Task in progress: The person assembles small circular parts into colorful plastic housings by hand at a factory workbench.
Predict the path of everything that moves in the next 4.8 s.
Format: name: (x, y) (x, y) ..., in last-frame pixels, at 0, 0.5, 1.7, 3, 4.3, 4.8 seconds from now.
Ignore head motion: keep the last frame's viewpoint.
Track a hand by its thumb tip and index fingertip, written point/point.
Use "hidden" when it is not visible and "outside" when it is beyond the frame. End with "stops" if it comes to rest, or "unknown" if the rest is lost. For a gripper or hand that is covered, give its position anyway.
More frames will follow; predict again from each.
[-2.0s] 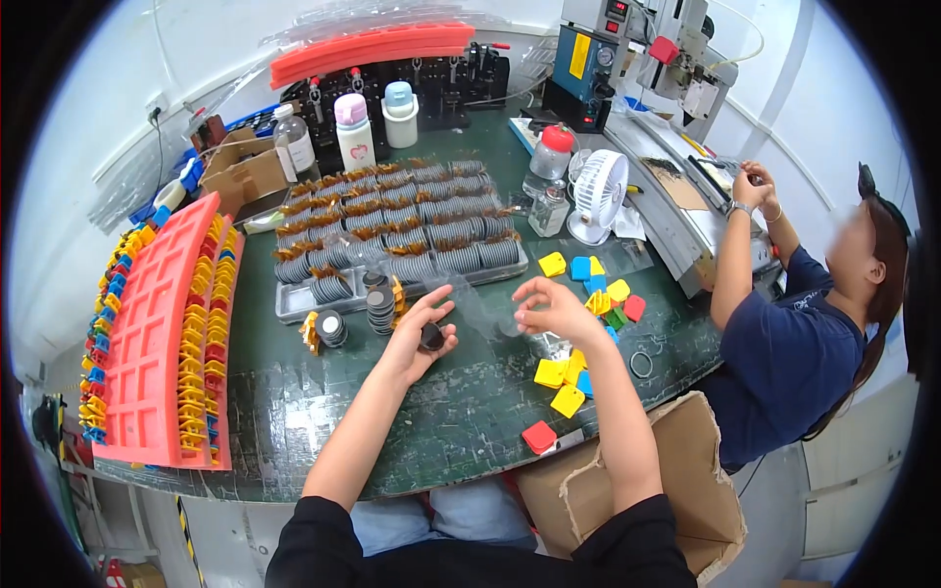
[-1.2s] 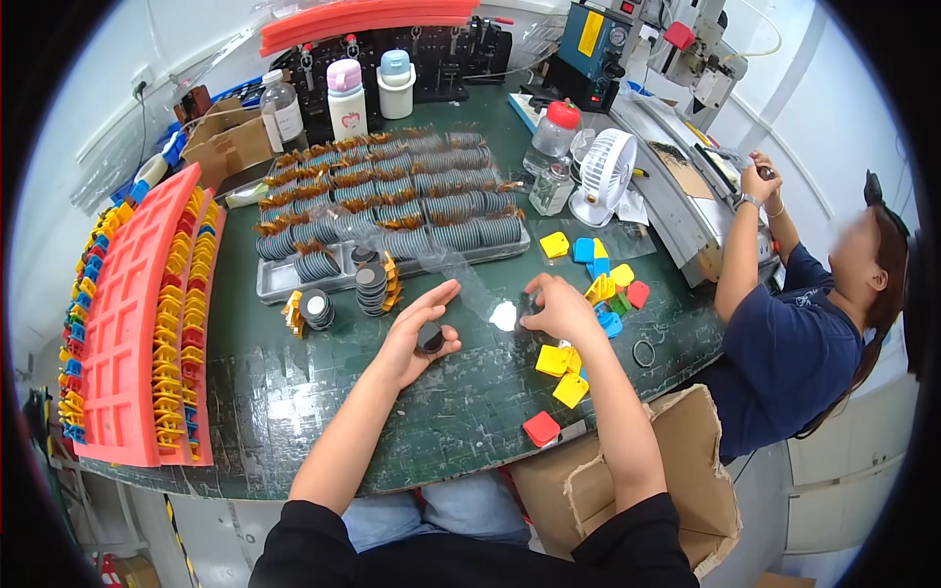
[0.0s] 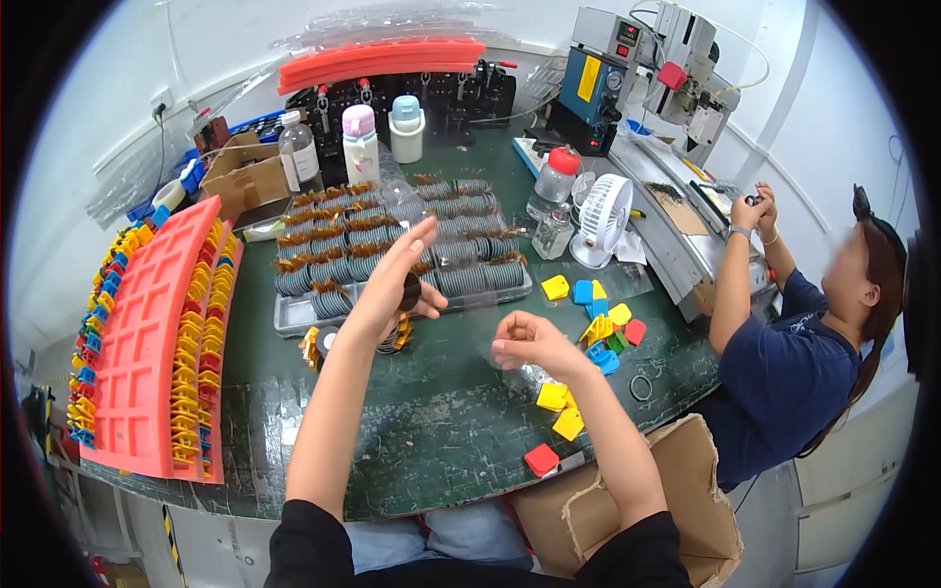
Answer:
black round disc with flex cable: (410, 291) (435, 393) (419, 391) (422, 393) stops
long clear plastic strip: (438, 257) (466, 275) (456, 266) (449, 265) stops
left hand: (425, 250)/(434, 233) (449, 356)/(474, 356) (423, 353)/(459, 346) (428, 357)/(462, 345) (426, 358)/(463, 343) (437, 357)/(466, 344)
right hand: (498, 347)/(503, 339) (489, 345)/(484, 338) (494, 359)/(493, 349) (492, 356)/(492, 343) (488, 355)/(495, 337) (491, 355)/(494, 346)

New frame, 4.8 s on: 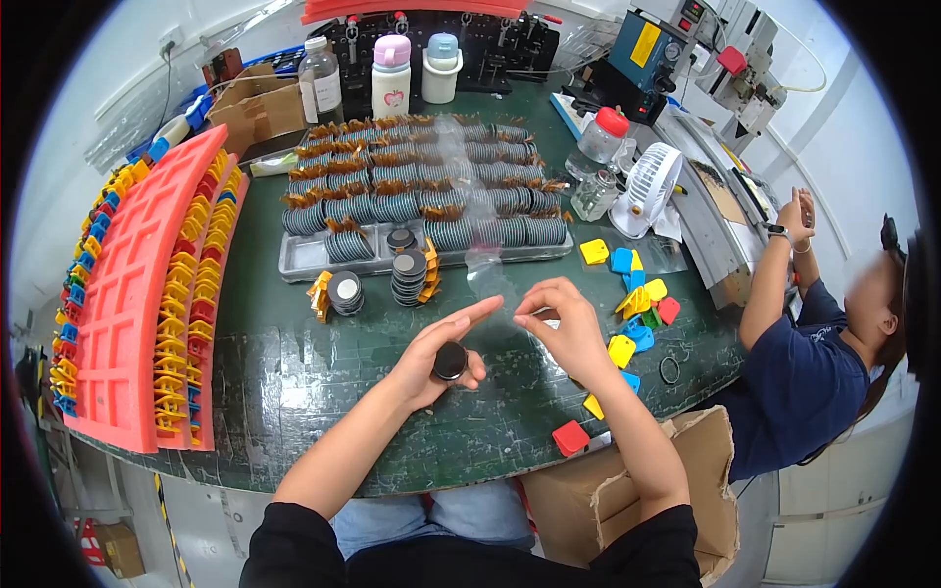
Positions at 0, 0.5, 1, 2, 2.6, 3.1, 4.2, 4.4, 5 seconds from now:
black round disc with flex cable: (450, 360) (440, 363) (459, 364) (456, 365) (456, 359) (456, 341) (441, 332) stops
yellow plastic clip: (629, 300) (629, 300) (629, 300) (629, 300) (629, 300) (629, 300) (601, 295) (596, 294) (577, 269)
yellow plastic clip: (640, 301) (640, 301) (640, 301) (640, 301) (640, 301) (640, 301) hidden hidden (584, 270)
left hand: (464, 318)/(494, 304) (443, 294)/(489, 342) (432, 294)/(500, 335) (436, 297)/(499, 334) (453, 316)/(484, 337) (444, 340)/(451, 322) (433, 328)/(440, 319) stops
right hand: (521, 318)/(525, 309) (512, 325)/(516, 314) (480, 355)/(483, 346) (472, 360)/(472, 342) (482, 368)/(480, 357) (471, 340)/(477, 328) (596, 314)/(617, 284) (598, 313)/(610, 291) (572, 291)/(584, 271)

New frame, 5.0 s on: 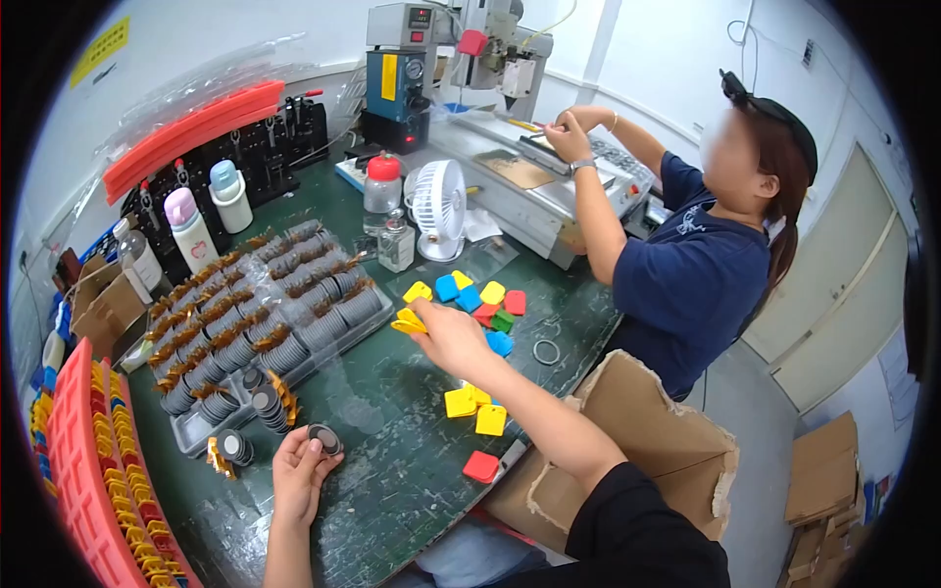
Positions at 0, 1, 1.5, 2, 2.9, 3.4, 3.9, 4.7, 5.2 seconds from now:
black round disc with flex cable: (324, 440) (315, 436) (326, 437) (334, 438) (344, 446) (341, 451) stops
yellow plastic clip: (407, 322) (407, 359) (421, 359) (366, 416) (361, 433) stops
yellow plastic clip: (416, 318) (415, 357) (440, 346) (466, 335) (466, 335) (466, 335) hidden hidden hidden
left hand: (314, 439)/(318, 429) (306, 436)/(311, 426) (315, 434)/(321, 418) (328, 434)/(325, 415) (341, 441)/(339, 423) (338, 445)/(335, 428) stops
right hand: (418, 341)/(419, 317) (416, 378)/(417, 345) (429, 375)/(422, 350) (377, 411)/(363, 390) (370, 425)/(371, 417) (389, 366)/(397, 349) (437, 353)/(434, 333) stops

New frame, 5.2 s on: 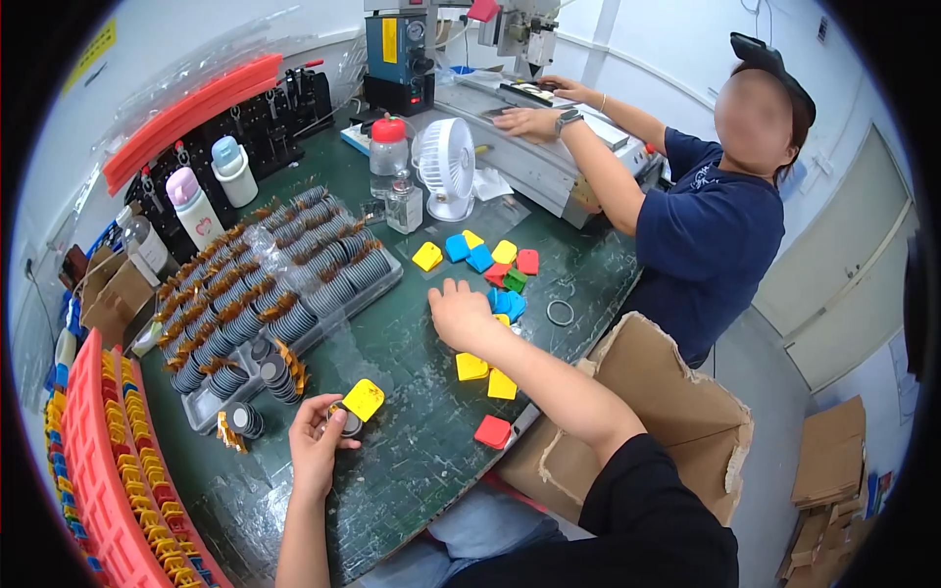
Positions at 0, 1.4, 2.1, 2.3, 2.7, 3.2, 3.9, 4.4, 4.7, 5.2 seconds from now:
right hand: (445, 317)/(441, 296) (444, 316)/(442, 299) (445, 320)/(441, 299) (440, 316)/(441, 298) (445, 320)/(441, 298) (445, 319)/(441, 298) (455, 309)/(446, 297) (417, 315)/(388, 308) (427, 312)/(408, 306) (418, 321)/(401, 314)

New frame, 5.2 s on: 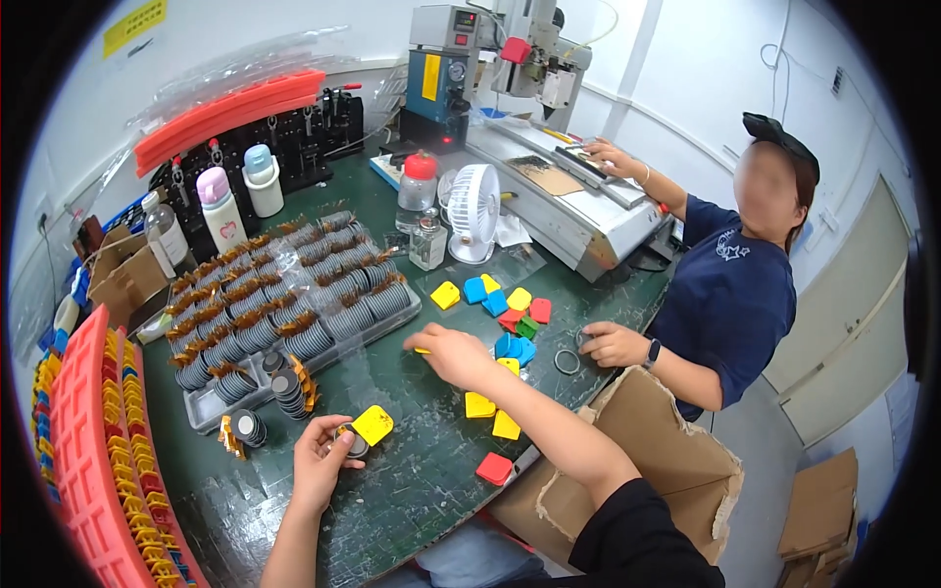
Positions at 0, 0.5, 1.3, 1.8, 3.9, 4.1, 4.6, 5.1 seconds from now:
black round disc with flex cable: (354, 442) (354, 439) (354, 440) (359, 434) (354, 438) (355, 440) (352, 438) (329, 443)
yellow plastic clip: (372, 425) (372, 423) (372, 423) (377, 416) (371, 422) (373, 423) (370, 422) (358, 445)

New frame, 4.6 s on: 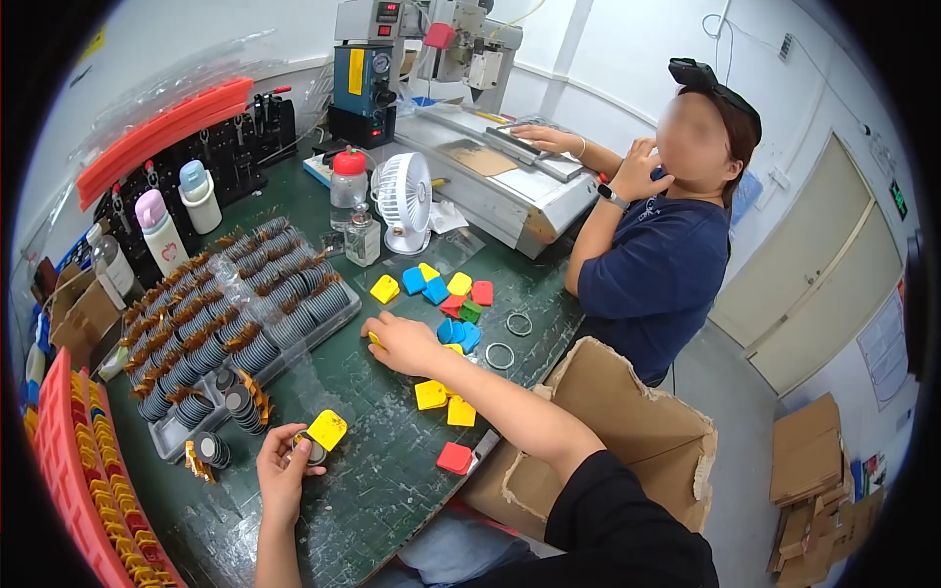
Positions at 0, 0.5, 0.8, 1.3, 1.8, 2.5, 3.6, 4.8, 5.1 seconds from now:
black round disc with flex cable: (312, 448) (290, 456) (279, 466) (279, 455) (295, 436) (323, 441) (315, 440) hidden hidden
yellow plastic clip: (326, 429) (318, 454) (306, 468) (305, 473) (304, 468) (317, 467) (311, 458) hidden hidden
yellow plastic clip: (376, 340) (374, 337) (373, 341) (372, 338) (377, 332) (344, 408) (326, 416) hidden hidden
left hand: (305, 439)/(303, 426) (290, 441)/(292, 429) (282, 453)/(279, 438) (282, 448)/(275, 430) (305, 441)/(295, 422) (332, 446)/(329, 443) (324, 441)/(323, 441) unknown
right hand: (375, 349)/(371, 334) (373, 346)/(369, 332) (372, 348)/(367, 334) (371, 348)/(368, 332) (378, 347)/(380, 340) (346, 403)/(350, 393) (344, 386)/(338, 382) (349, 400)/(344, 394) (371, 406)/(361, 398)

